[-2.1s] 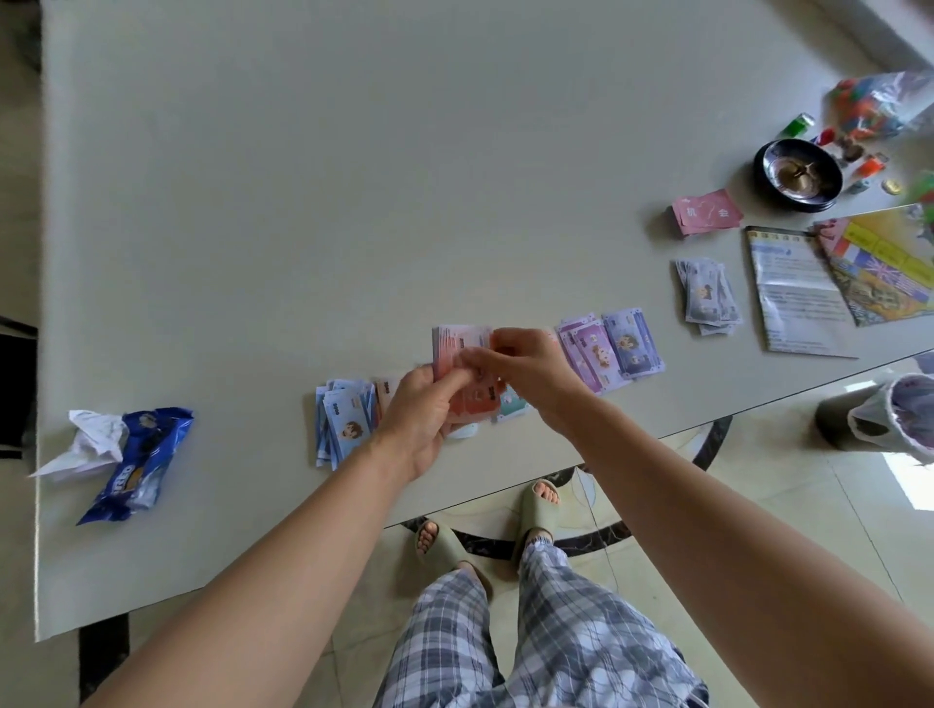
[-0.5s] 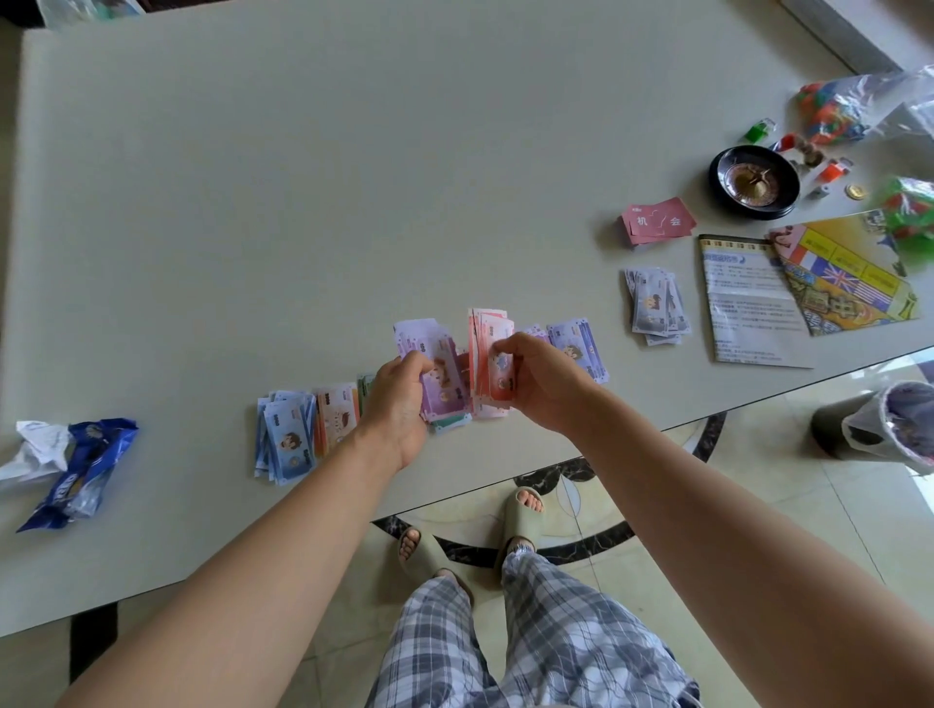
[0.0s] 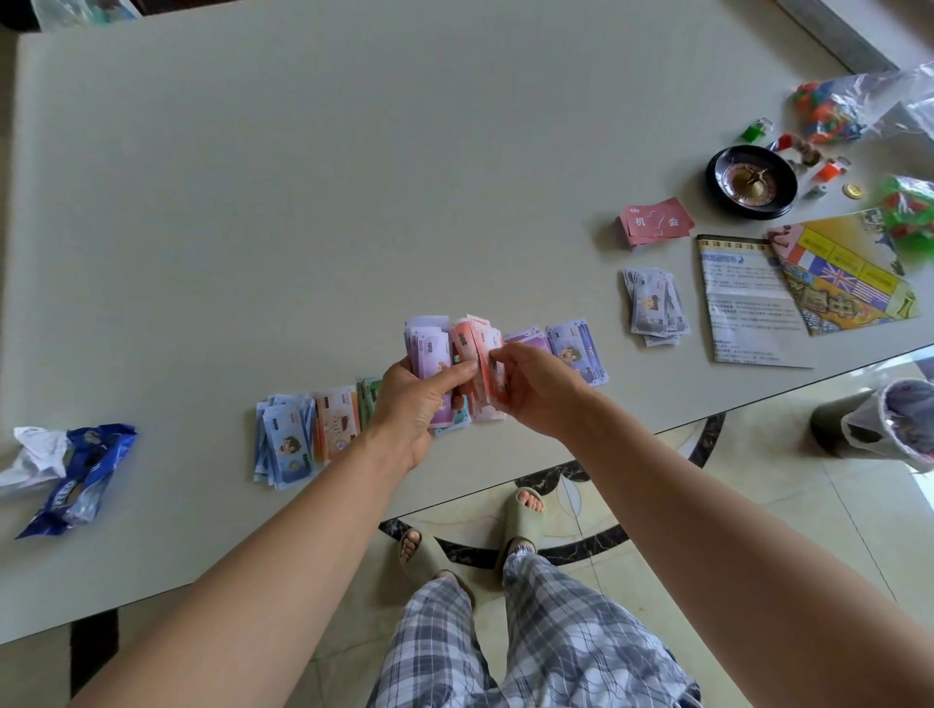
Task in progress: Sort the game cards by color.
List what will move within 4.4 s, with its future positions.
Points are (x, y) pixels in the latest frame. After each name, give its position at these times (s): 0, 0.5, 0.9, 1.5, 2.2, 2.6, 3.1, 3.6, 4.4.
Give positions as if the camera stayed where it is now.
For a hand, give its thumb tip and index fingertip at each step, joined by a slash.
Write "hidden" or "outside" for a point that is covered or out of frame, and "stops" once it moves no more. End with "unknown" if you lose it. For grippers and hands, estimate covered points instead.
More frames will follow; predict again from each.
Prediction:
red play money stack: (477, 361) (463, 366) (468, 380) (451, 369) (466, 370) (477, 380) (487, 407) stops
purple play money stack: (430, 362) (411, 351) (417, 352) (401, 346) (414, 349) (389, 379) (432, 366) (489, 361) (518, 358)
left hand: (474, 368)/(464, 357) (455, 358)/(440, 360) (455, 369)/(439, 372) (441, 359)/(420, 362) (452, 364)/(435, 366) (395, 375)/(414, 367) (440, 367)/(449, 358) (468, 367)/(484, 364) (500, 360)/(508, 351)
right hand: (491, 363)/(475, 360) (458, 368)/(469, 320) (463, 434)/(458, 338) (461, 368)/(439, 365) (479, 365)/(484, 359) (500, 378)/(502, 369) (446, 335)/(455, 358) (486, 355)/(494, 358) (512, 352)/(511, 353)

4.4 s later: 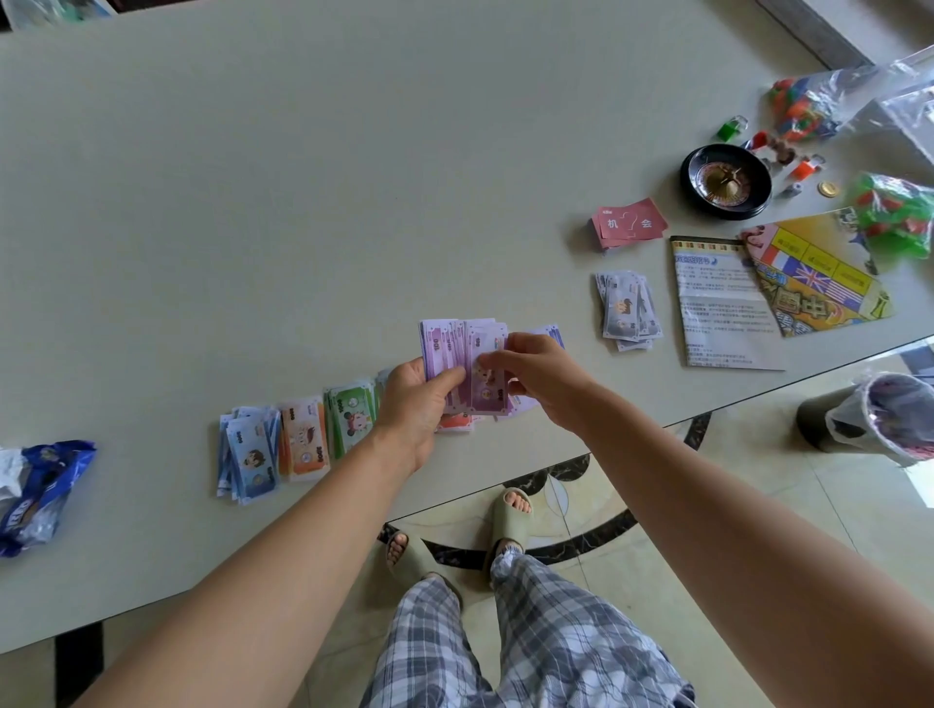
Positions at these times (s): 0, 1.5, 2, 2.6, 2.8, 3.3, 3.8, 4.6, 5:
purple play money stack: (483, 366) (490, 364) (489, 360) (469, 367) (475, 369) (461, 348) (455, 352) (498, 377) (495, 379)
blue-violet play money stack: hidden (445, 360) (443, 364) (421, 350) (432, 347) (411, 341) (405, 342) (418, 375) (431, 377)
left hand: (465, 370)/(472, 360) (455, 374)/(474, 366) (473, 362)/(466, 345) (466, 361)/(450, 347) (474, 359)/(460, 347) (450, 347)/(438, 344) (443, 345)/(428, 348) (421, 381)/(434, 372) (439, 382)/(451, 375)
right hand: (478, 360)/(478, 361) (489, 365)/(483, 360) (486, 357)/(477, 354) (460, 431)/(479, 300) (469, 426)/(465, 325) (464, 337)/(437, 355) (465, 350)/(475, 342) (508, 377)/(507, 364) (511, 373)/(523, 358)

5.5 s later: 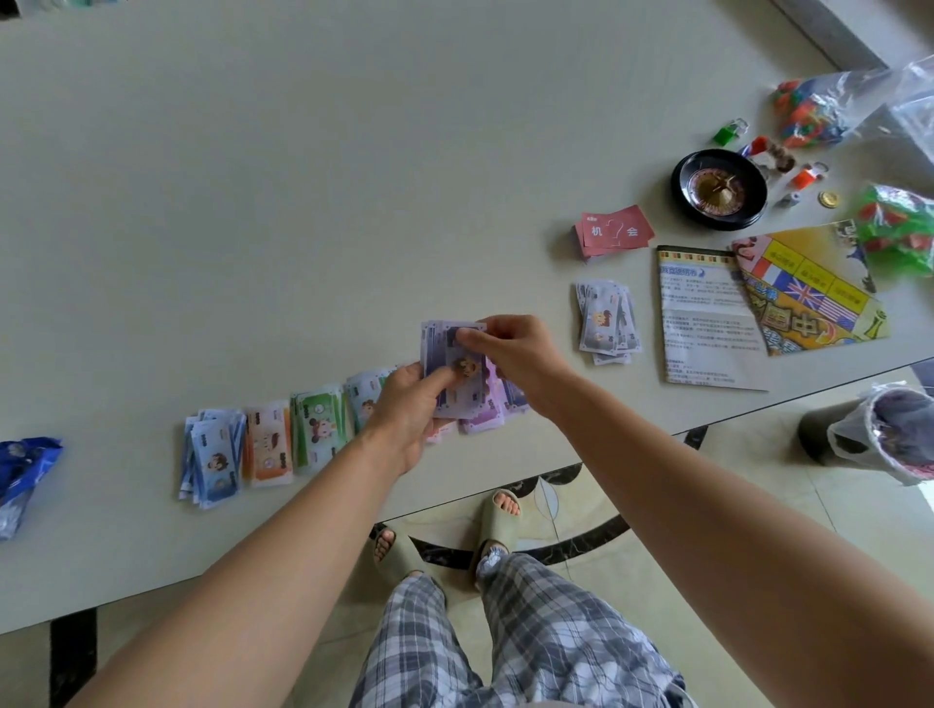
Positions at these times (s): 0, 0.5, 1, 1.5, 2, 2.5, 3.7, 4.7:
blue-violet play money stack: (458, 369) (496, 372) (503, 359) (495, 345) (509, 344) (530, 353) (540, 381) (540, 381)
few gray play money notes: hidden hidden (456, 329) (450, 321) (469, 324) (491, 340) (521, 333) (598, 301)
left hand: (462, 373)/(469, 368) (478, 370)/(489, 370) (471, 350)/(487, 358) (473, 336)/(476, 333) (499, 337)/(493, 341) (517, 343)/(510, 349) (528, 335)/(520, 338) (581, 314)/(590, 303)
right hand: (460, 337)/(464, 347) (491, 353)/(493, 359) (499, 338)/(497, 345) (491, 328)/(488, 328) (488, 375)/(535, 284) (517, 400)/(533, 303) (538, 316)/(538, 325) (598, 322)/(618, 295)

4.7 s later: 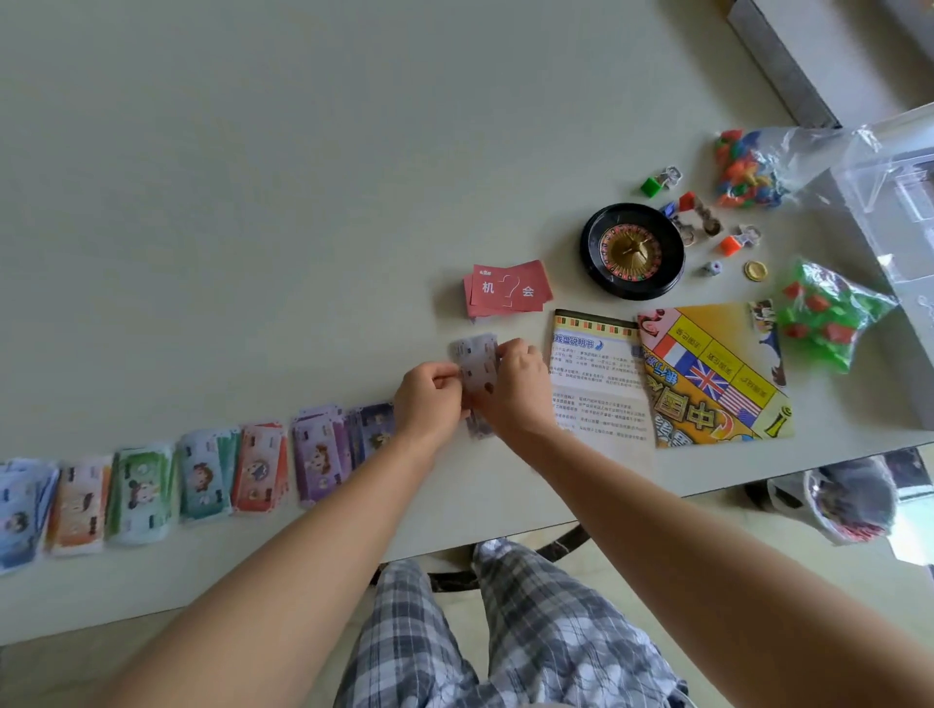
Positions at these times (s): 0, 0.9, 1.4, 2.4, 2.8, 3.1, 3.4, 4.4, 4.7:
few gray play money notes: (477, 368) (497, 361) hidden hidden hidden hidden hidden hidden hidden
gray play money stack: (480, 409) (484, 386) (443, 391) (478, 401) (483, 390) (528, 387) (541, 378) (501, 362) (453, 354)
left hand: (453, 383)/(467, 370) (441, 381)/(455, 370) (411, 392)/(424, 384) (445, 428)/(440, 375) (478, 407)/(456, 357) (487, 387)/(486, 366) (483, 383)/(498, 341) (500, 414)/(484, 346) (453, 371)/(443, 319)
right hand: (474, 392)/(504, 361) (494, 388)/(520, 366) (433, 411)/(455, 373) (474, 415)/(487, 395) (474, 407)/(487, 381) (515, 395)/(526, 378) (521, 383)/(537, 372) (508, 379)/(516, 351) (497, 365)/(473, 333)

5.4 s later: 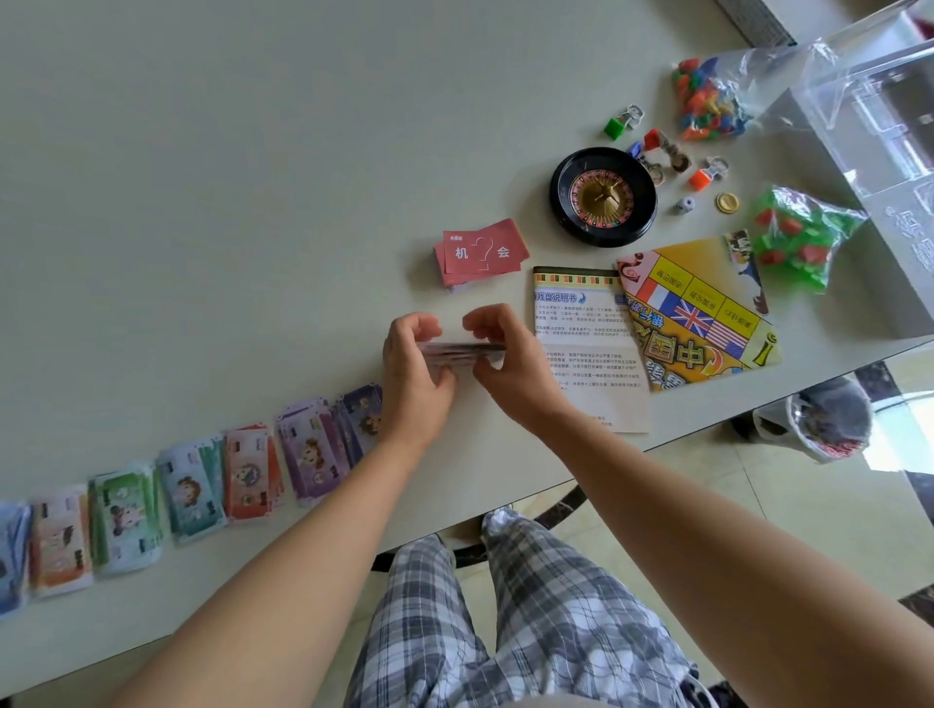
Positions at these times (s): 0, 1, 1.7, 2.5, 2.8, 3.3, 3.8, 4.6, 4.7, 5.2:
gray play money stack: (461, 352) (429, 353) (425, 400) (433, 412) stops
red chance cards: (483, 251) (483, 251) (483, 251) (491, 258) (490, 254) (466, 234) (360, 290) (197, 376) (189, 376) (188, 368)
left hand: (441, 373)/(433, 327) (405, 344)/(398, 337) (373, 414)/(387, 397) (476, 279)/(461, 228) (472, 278)/(441, 237) (492, 249)/(473, 234) (361, 299)/(364, 297) (181, 389)/(185, 392) (178, 382)/(185, 381) (176, 375)/(179, 375)
right hand: (484, 368)/(470, 326) (441, 344)/(441, 337) (432, 395)/(455, 382) (477, 279)/(502, 218) (475, 280)/(500, 220) (471, 230)/(478, 230) (358, 291)/(362, 287) (195, 368)/(209, 363) (188, 372)/(204, 364) (199, 363)/(198, 359)

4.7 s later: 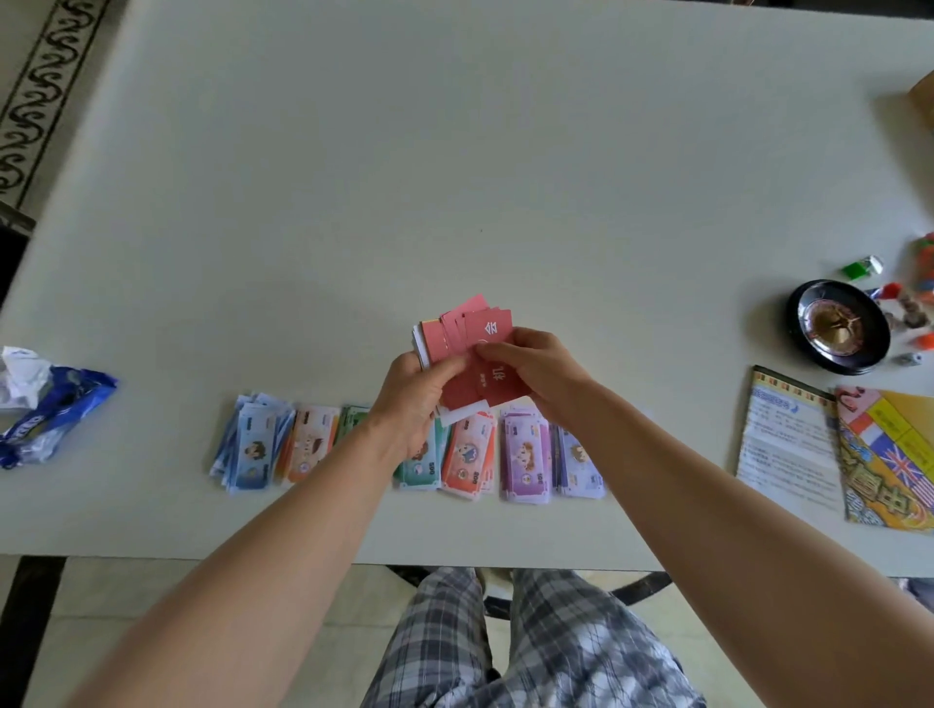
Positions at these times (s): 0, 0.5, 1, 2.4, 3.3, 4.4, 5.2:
red chance cards: (476, 355) (480, 348) (501, 345) (537, 336) (546, 333) (624, 357) (676, 450)
yellow-topped card stack: hidden hidden (446, 342) (485, 343) (506, 322) (568, 336) (621, 397)
left hand: (475, 357)/(477, 358) (477, 351)/(475, 352) (482, 360)/(489, 359) (516, 346)/(518, 343) (532, 324)/(524, 327) (601, 342)/(591, 347) (625, 398)/(650, 397)
right hand: (475, 351)/(476, 348) (484, 347)/(482, 343) (504, 344)/(500, 339) (541, 337)/(537, 333) (551, 343)/(540, 332) (625, 340)/(621, 339) (696, 433)/(718, 431)

